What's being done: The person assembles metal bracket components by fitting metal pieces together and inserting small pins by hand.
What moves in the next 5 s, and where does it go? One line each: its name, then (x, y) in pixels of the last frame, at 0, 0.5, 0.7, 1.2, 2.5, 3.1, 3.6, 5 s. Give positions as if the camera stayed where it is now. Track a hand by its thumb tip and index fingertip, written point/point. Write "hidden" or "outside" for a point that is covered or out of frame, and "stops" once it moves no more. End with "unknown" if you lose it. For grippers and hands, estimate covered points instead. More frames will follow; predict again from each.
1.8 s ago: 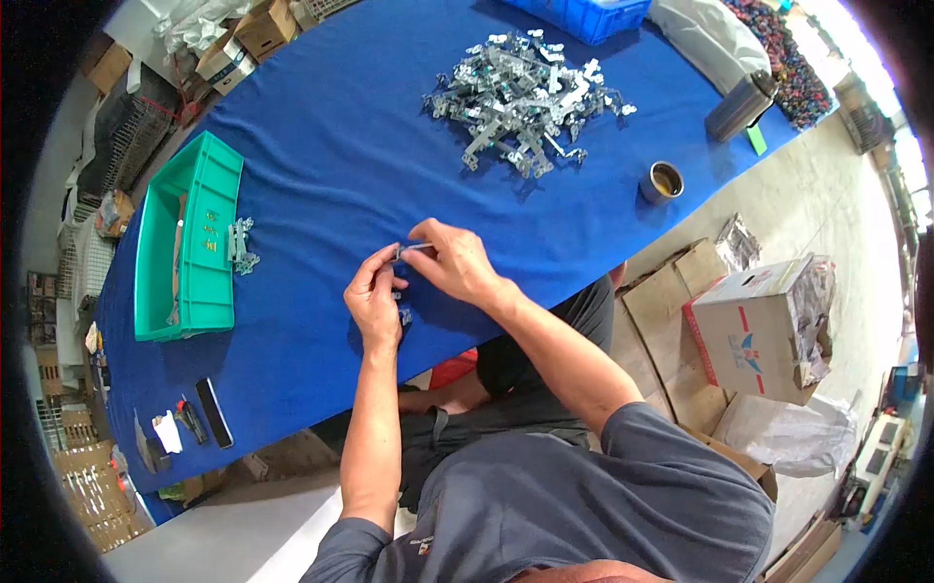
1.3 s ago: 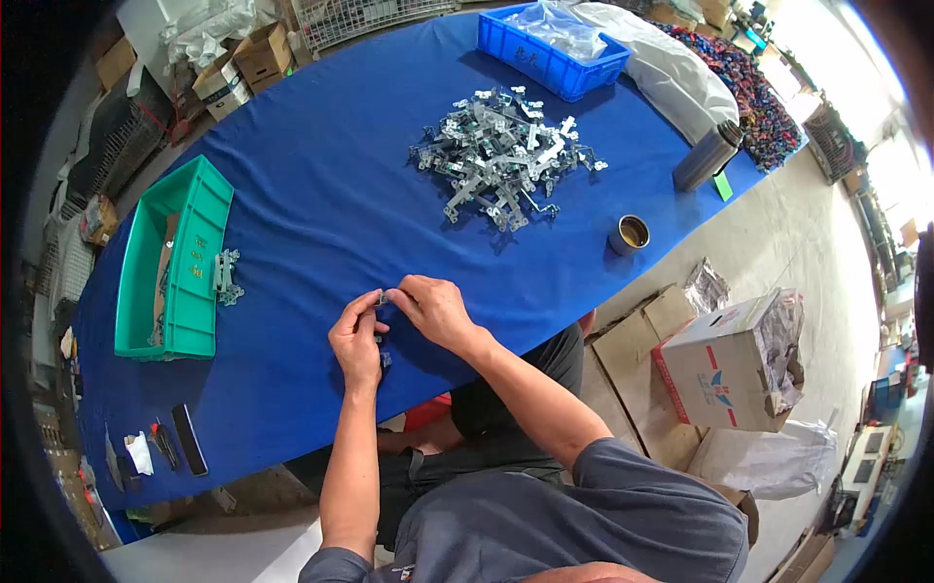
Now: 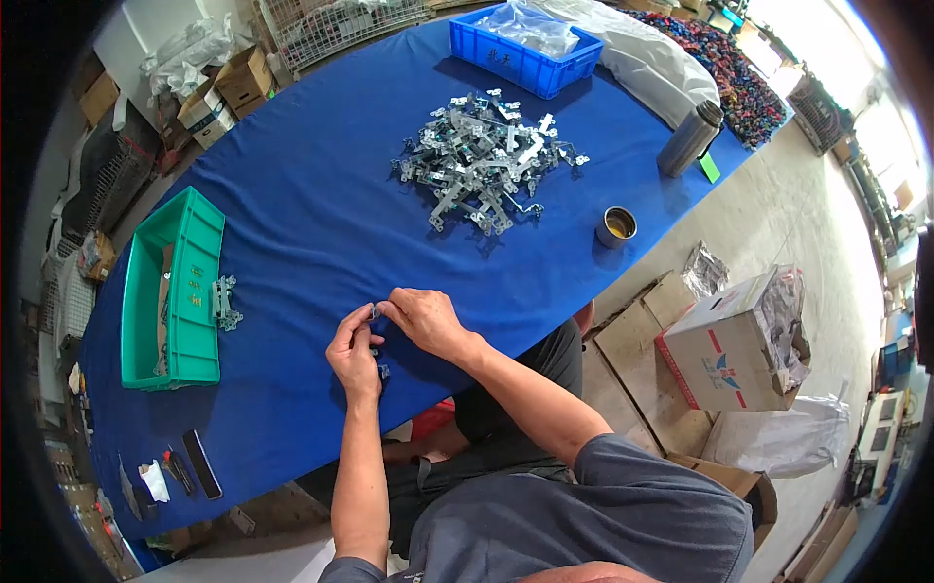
left hand: (364, 322)/(369, 307) (363, 321)/(367, 306) (363, 321)/(367, 306) (364, 320)/(368, 305) (364, 321)/(367, 306) (364, 321)/(367, 305) (392, 325)/(367, 290) (364, 313)/(361, 295)

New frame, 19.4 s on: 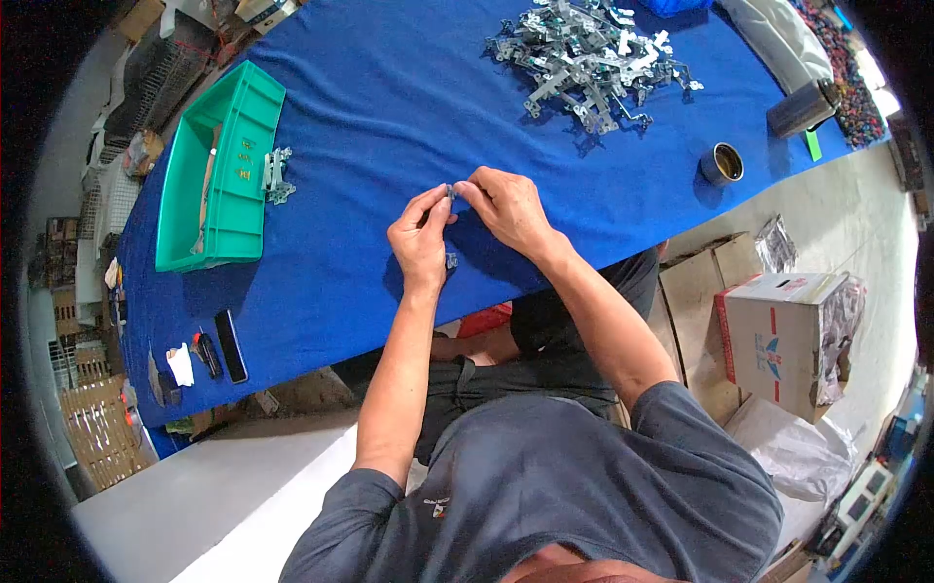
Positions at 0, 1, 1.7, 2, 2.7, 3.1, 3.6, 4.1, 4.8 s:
left hand: (444, 199)/(445, 185) (446, 200)/(444, 185) (443, 198)/(441, 185) (445, 197)/(443, 183) (436, 195)/(438, 178) (333, 139)/(311, 117) (111, 383)/(71, 191) (112, 258)/(126, 100) (123, 281)/(127, 136)

